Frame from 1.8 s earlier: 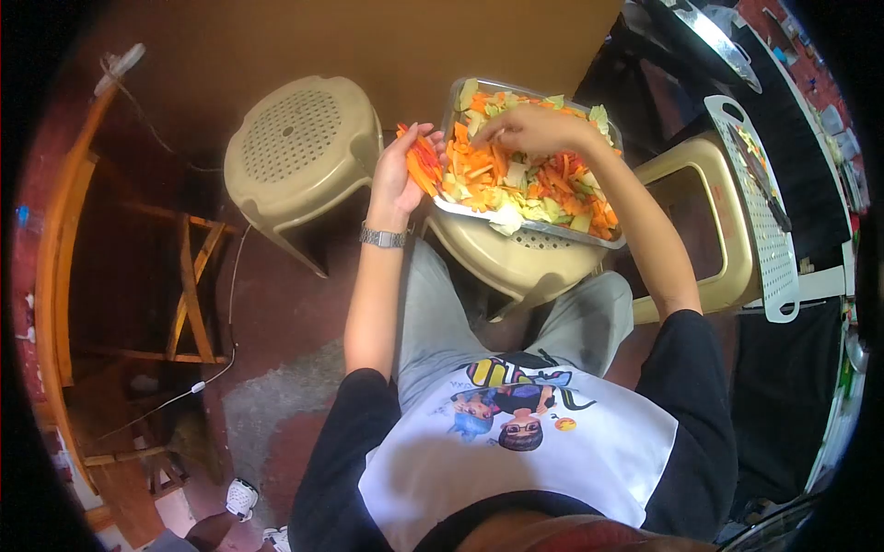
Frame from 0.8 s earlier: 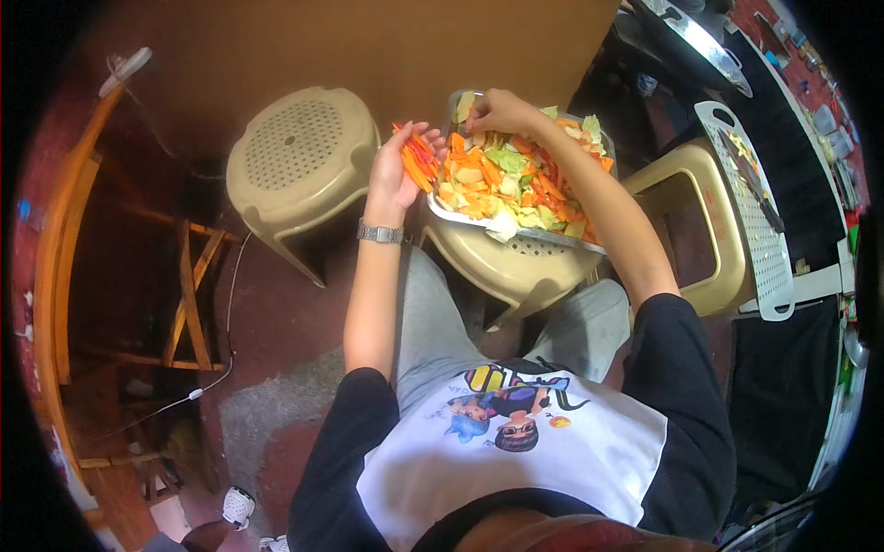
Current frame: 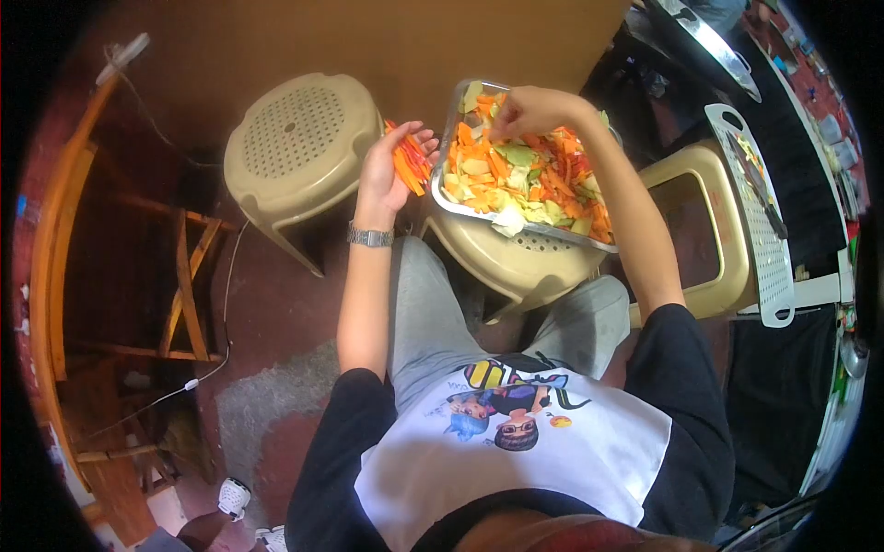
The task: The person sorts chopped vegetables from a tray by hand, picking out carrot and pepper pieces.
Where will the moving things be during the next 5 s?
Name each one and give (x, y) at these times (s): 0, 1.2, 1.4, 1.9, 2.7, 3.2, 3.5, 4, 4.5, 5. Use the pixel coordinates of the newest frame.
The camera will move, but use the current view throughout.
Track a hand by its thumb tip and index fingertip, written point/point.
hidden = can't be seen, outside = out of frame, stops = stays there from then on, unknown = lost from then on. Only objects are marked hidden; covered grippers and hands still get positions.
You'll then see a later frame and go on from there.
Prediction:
bunch of carrot and red pepper strips: (409, 160) (424, 167) (423, 169) (426, 168) (430, 165) (445, 167) (439, 166) stops
left hand: (401, 127)/(416, 124) (416, 136)/(429, 132) (415, 136)/(429, 133) (417, 135)/(427, 133) (419, 132)/(431, 130) (446, 129)/(463, 132) (438, 129)/(449, 129) (419, 124)/(447, 128) (422, 124)/(449, 127) (427, 122)/(451, 127)
right hand: (505, 136)/(503, 133) (499, 145)/(493, 136) (518, 145)/(508, 142) (533, 174)/(519, 167) (505, 149)/(497, 142) (483, 97)/(485, 90) (487, 115)/(483, 109) (528, 116)/(520, 118) (499, 112)/(495, 106) (504, 93)/(501, 93)

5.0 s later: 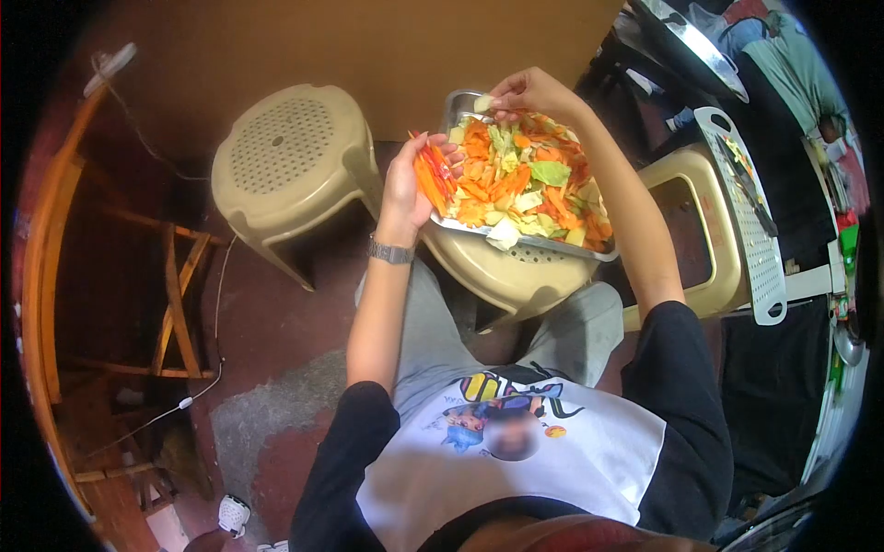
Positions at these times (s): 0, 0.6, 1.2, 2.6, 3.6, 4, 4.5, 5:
bunch of carrot and red pepper strips: (434, 174) (442, 159) (431, 150) (428, 153) (423, 157) (418, 164) (388, 193) (435, 149)
left hand: (419, 136)/(443, 140) (430, 124)/(443, 122) (419, 121)/(432, 120) (409, 107)/(427, 114) (409, 120)/(426, 132) (401, 125)/(419, 135) (372, 155)/(388, 160) (419, 117)/(433, 126)
right hand: (496, 104)/(493, 104) (455, 112)/(457, 102) (486, 86)/(486, 80) (419, 135)/(438, 126) (437, 237)/(445, 237) (439, 240)/(446, 238) (431, 331)/(428, 318) (538, 109)/(534, 106)

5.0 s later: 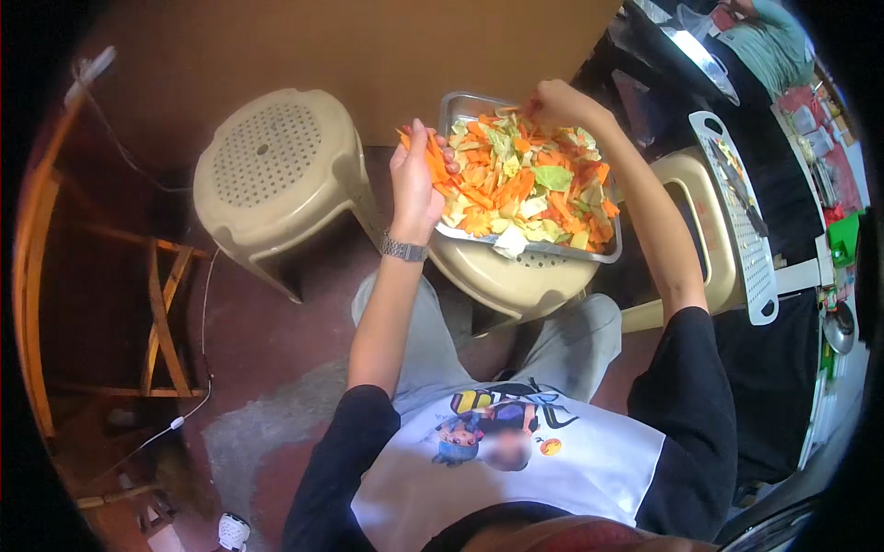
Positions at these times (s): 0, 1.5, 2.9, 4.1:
bunch of carrot and red pepper strips: (434, 159) (431, 163) (423, 168) (450, 150)
left hand: (416, 125)/(431, 134) (412, 128)/(426, 138) (400, 133)/(415, 143) (417, 116)/(441, 119)
right hand: (535, 115)/(531, 112) (526, 169)/(511, 159) (516, 140)/(496, 143) (475, 127)/(479, 131)

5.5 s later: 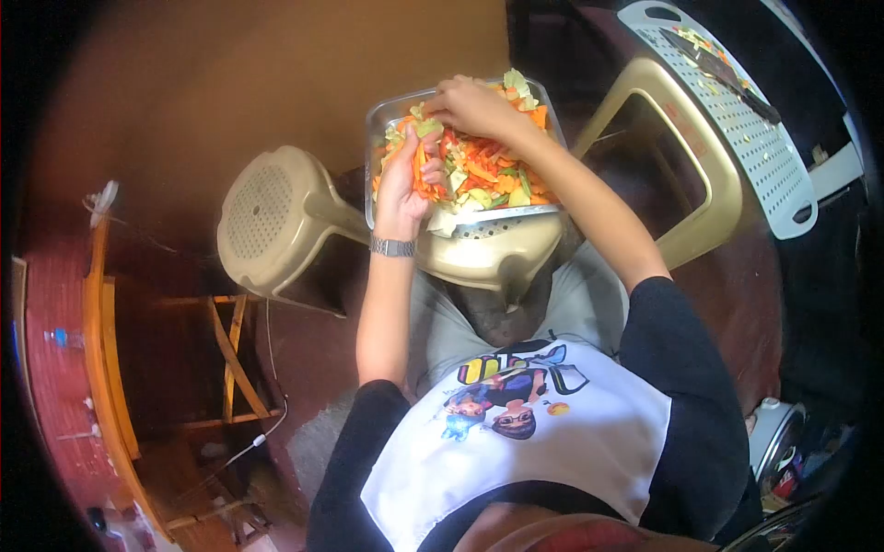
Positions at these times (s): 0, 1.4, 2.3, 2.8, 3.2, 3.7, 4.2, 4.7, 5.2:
bunch of carrot and red pepper strips: (421, 166) (410, 183) (418, 156) (421, 162) (439, 134) (434, 136) (439, 141) (439, 145) (443, 148)
red pepper strip: hidden hidden hidden (476, 100) (441, 96) hidden hidden hidden hidden
left hand: (404, 127)/(435, 131) (381, 146)/(401, 148) (387, 124)/(403, 124) (385, 131)/(404, 129) (415, 100)/(437, 94) (412, 109)/(424, 103) (424, 114)/(438, 103) (423, 118)/(437, 106) (427, 117)/(445, 107)
right hand: (443, 119)/(436, 112) (480, 128)/(472, 119) (489, 124)/(474, 110) (479, 107)/(472, 99) (441, 111)/(441, 104) (466, 112)/(460, 103) (462, 105)/(460, 97) (454, 101)/(458, 102) (449, 108)/(440, 90)

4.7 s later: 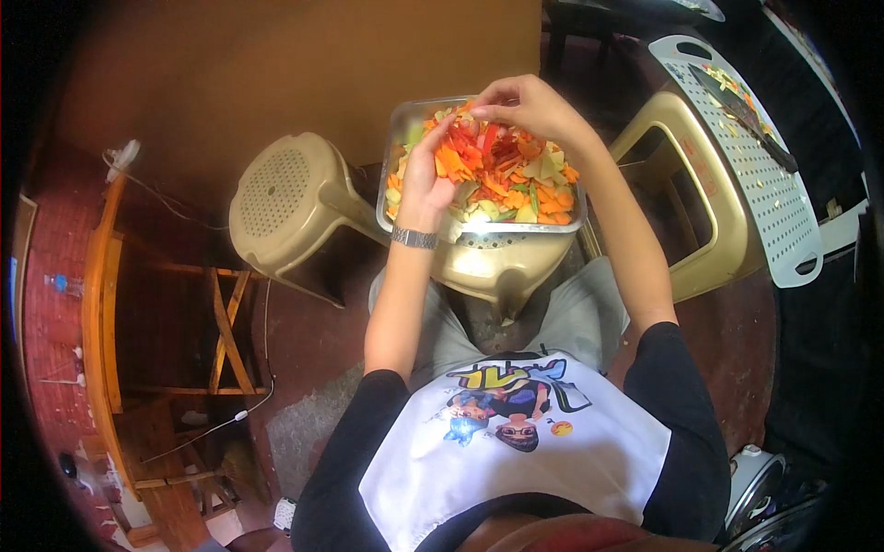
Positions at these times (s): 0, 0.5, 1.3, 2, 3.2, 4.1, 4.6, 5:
bunch of carrot and red pepper strips: (456, 153) (460, 156) (405, 192) (414, 200) (408, 197) (408, 197) (408, 174) (429, 160)
left hand: (444, 125)/(459, 115) (448, 125)/(467, 117) (388, 154)/(397, 158) (397, 166)/(408, 172) (393, 165)/(401, 167) (393, 164)/(398, 165) (381, 146)/(395, 150) (399, 135)/(415, 129)
right hand: (476, 112)/(480, 114) (471, 118)/(464, 100) (575, 128)/(570, 119) (544, 121)/(544, 113) (462, 122)/(451, 112) (442, 136)/(442, 128) (438, 102)/(445, 108) (431, 122)/(438, 120)

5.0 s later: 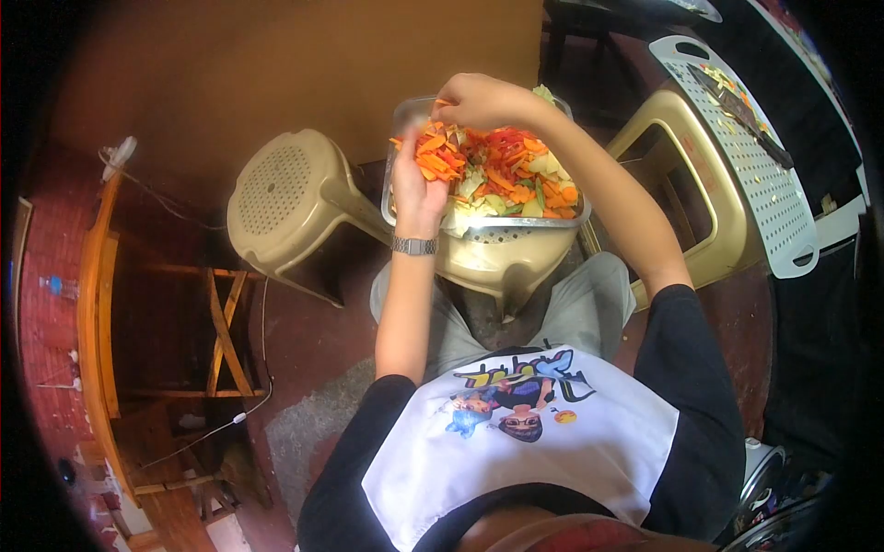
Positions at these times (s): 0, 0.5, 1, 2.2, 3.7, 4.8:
bunch of carrot and red pepper strips: (437, 155) (434, 165) (431, 165) (391, 204) (388, 204) (398, 197)
left hand: (406, 129)/(424, 123) (413, 133)/(425, 130) (406, 136)/(421, 130) (376, 178)/(380, 173) (375, 179)/(380, 176) (378, 171)/(388, 165)
right hand: (440, 116)/(446, 115) (440, 152)/(445, 142) (438, 132)/(430, 129) (467, 147)/(467, 141) (454, 150)/(443, 145) (592, 192)/(590, 174)

